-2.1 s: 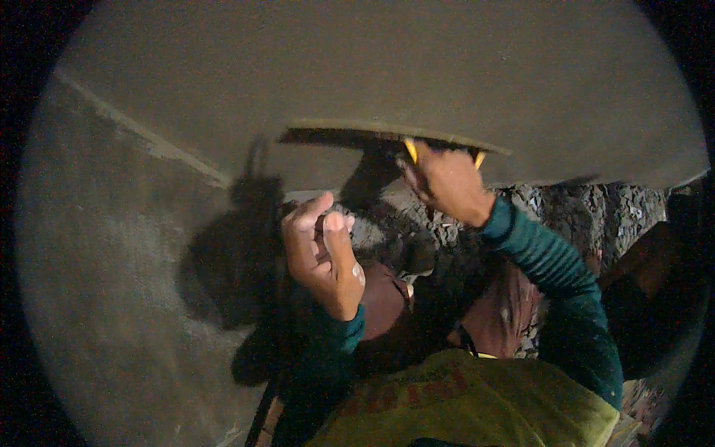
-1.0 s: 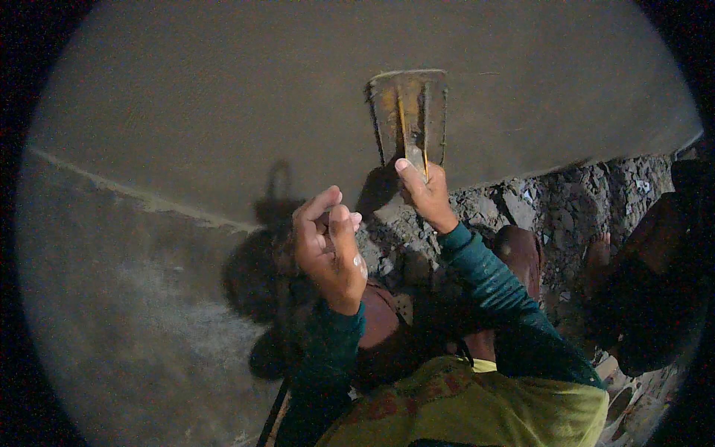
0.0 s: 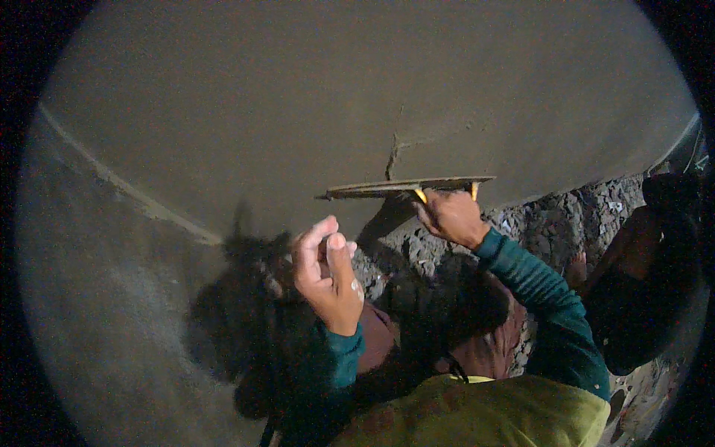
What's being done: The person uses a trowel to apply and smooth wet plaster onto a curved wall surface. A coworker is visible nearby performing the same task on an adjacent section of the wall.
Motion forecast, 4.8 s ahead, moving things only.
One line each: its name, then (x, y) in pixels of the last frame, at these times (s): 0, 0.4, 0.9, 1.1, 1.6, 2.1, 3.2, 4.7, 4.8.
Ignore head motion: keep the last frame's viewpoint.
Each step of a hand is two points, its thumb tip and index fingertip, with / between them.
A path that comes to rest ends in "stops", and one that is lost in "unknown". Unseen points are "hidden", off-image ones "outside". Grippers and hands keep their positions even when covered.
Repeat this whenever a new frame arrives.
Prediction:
rectangular plastering trowel with yellow handle: (411, 187) (619, 24) (566, 133) (516, 157) (461, 221) (493, 169) (608, 116) hidden hidden
left hand: (335, 238)/(332, 223) (340, 238)/(337, 225) (343, 229)/(339, 217) (338, 231)/(331, 220) (355, 224)/(345, 214) (364, 228)/(357, 221) (368, 238)/(365, 228) (385, 220)/(382, 213) (383, 220)/(379, 213)
right hand: (421, 207)/(431, 198) (620, 22)/(604, 16) (552, 157)/(543, 166) (504, 194)/(507, 202) (471, 231)/(465, 220) (508, 186)/(509, 175) (603, 130)/(583, 133) unknown

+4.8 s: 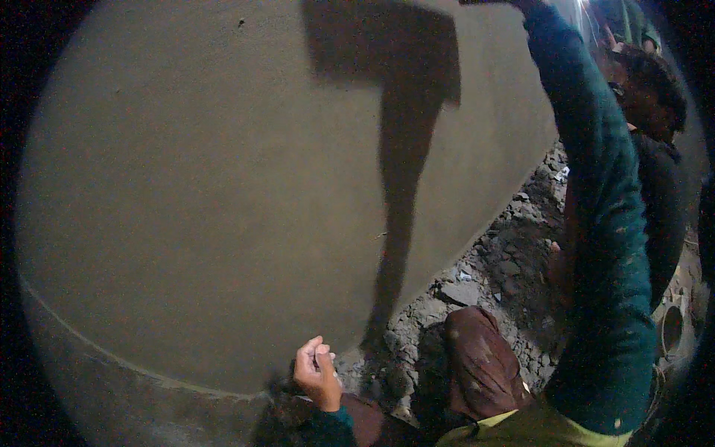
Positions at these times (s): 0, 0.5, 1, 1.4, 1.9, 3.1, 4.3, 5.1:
rectangular plastering trowel with yellow handle: (486, 2) (442, 129) (473, 144) (396, 234) (494, 51) (194, 78) (157, 311) (223, 325)
left hand: (321, 349)/(320, 343) (322, 350)/(320, 343) (319, 351)/(316, 345) (318, 352)/(316, 347) (324, 349)/(322, 343) (320, 376)/(318, 363) (303, 369)/(288, 365) (288, 381)/(277, 374)
right hand: outside (451, 139)/(445, 156) (476, 168)/(480, 179) (410, 241)/(420, 234) (499, 38)/(499, 48) (215, 97)/(226, 124) (173, 349)/(184, 349) (265, 354)/(264, 333)

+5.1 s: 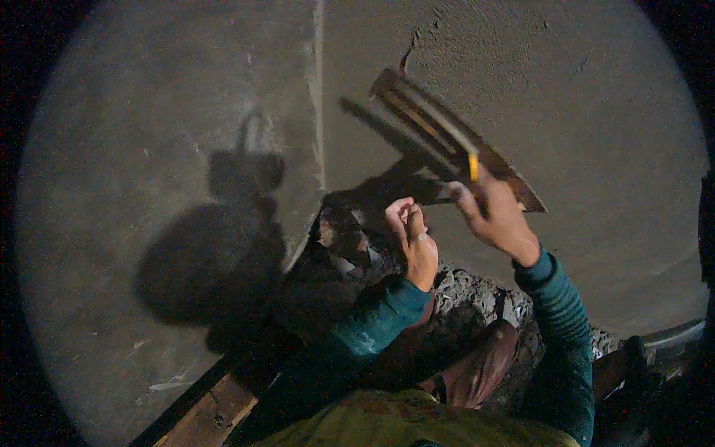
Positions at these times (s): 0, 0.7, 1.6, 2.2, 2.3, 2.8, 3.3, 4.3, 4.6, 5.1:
rectangular plastering trowel with yellow handle: (456, 142) (481, 33) (690, 187) (599, 111) (583, 100) (666, 241) (510, 177) (678, 273) (647, 155) (621, 129)
left hand: (416, 216)/(414, 203) (420, 215)/(417, 208) (424, 215)/(424, 209) (424, 216)/(422, 209) (424, 216)/(423, 209) (427, 219)/(427, 211) (418, 220)/(418, 213) (428, 219)/(429, 213) (428, 219)/(427, 211) (425, 216)/(424, 210)
right hand: (459, 191)/(466, 180) (480, 86)/(487, 65) (695, 191)/(688, 180) (582, 139)/(572, 151) (576, 130)/(566, 145) (656, 238)/(650, 238) (510, 215)/(521, 200) (673, 260)/(670, 258) (626, 181)/(608, 186) (608, 140)/(597, 155)

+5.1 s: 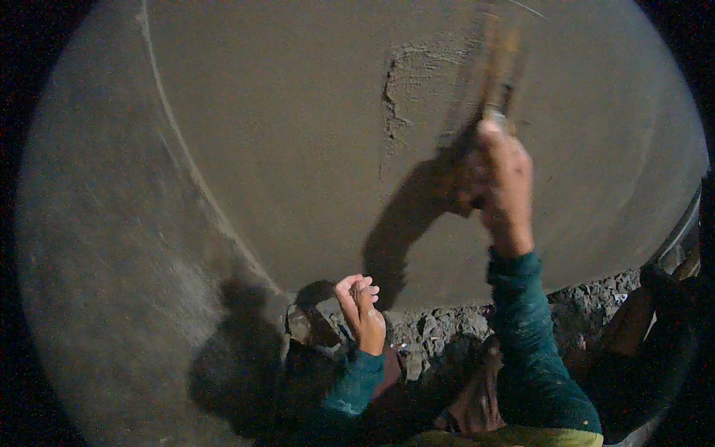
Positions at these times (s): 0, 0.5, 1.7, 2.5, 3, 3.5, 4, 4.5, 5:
rectangular plastering trowel with yellow handle: (492, 107) (463, 152) (565, 171) (520, 216) (509, 151) (677, 150) (549, 270) (509, 295) (517, 308)
left hand: (359, 285)/(360, 278) (368, 280)/(371, 274) (364, 283)/(368, 278) (367, 280)/(369, 275) (360, 281)/(364, 277) (367, 280)/(372, 276) (398, 291)/(397, 289) (408, 290)/(398, 293) (442, 317)/(440, 316)
right hand: (481, 129)/(481, 150) (481, 208)/(484, 196) (559, 198)/(552, 211) (525, 251)/(528, 240) (523, 181)/(532, 172) (670, 145)/(669, 146) (537, 280)/(526, 284) (490, 304)/(486, 308) (498, 317)/(493, 323)

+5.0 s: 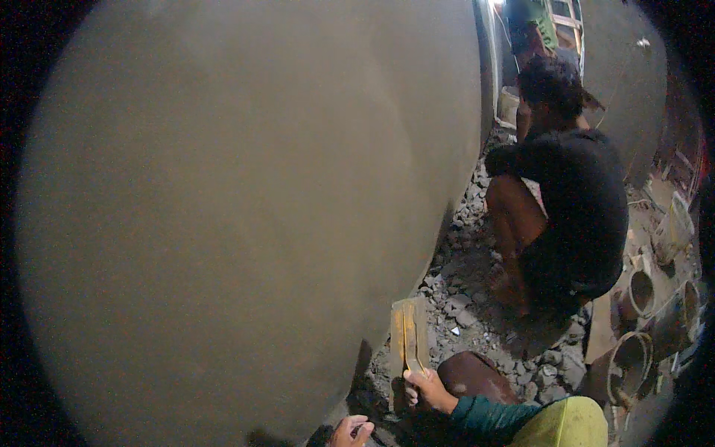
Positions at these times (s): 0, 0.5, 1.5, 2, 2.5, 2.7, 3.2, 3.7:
rectangular plastering trowel with yellow handle: (410, 351) (427, 336) (211, 62) (123, 351) (36, 201) hidden outside (206, 258)
left hand: (367, 426)/(365, 422) outside outside outside outside outside outside outside
right hand: (404, 377)/(406, 380) (418, 382)/(435, 394) (183, 111)/(208, 173) (137, 394)/(158, 335) unknown

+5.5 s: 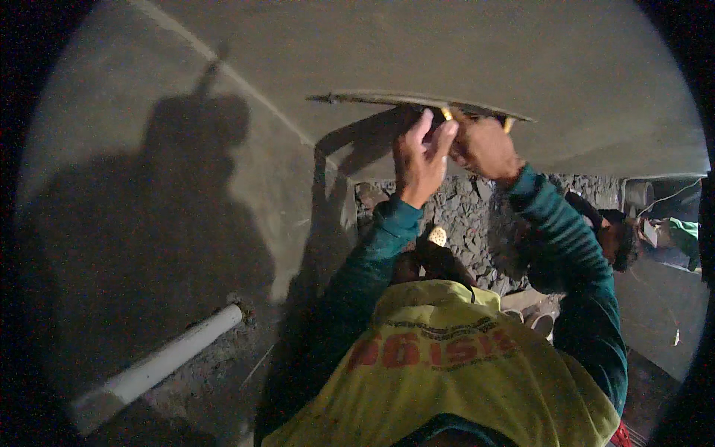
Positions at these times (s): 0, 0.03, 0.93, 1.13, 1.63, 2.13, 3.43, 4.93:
rectangular plastering trowel with yellow handle: (433, 106) (440, 98) (356, 111) (353, 104) (509, 116) (394, 131) hidden (455, 50)
left hand: (459, 133)/(437, 121) (467, 122)/(444, 112) (373, 130)/(350, 125) (364, 121)/(341, 117) (501, 151)/(486, 126) (407, 136)/(388, 133) (532, 55)/(505, 21) (318, 62)/(307, 42)
right hand: (454, 150)/(453, 121) (461, 142)/(463, 121) (358, 145)/(361, 149) (351, 136)/(353, 146) (488, 150)/(481, 140) (411, 157)/(409, 135) (609, 10)/(588, 15) (466, 82)/(476, 76)

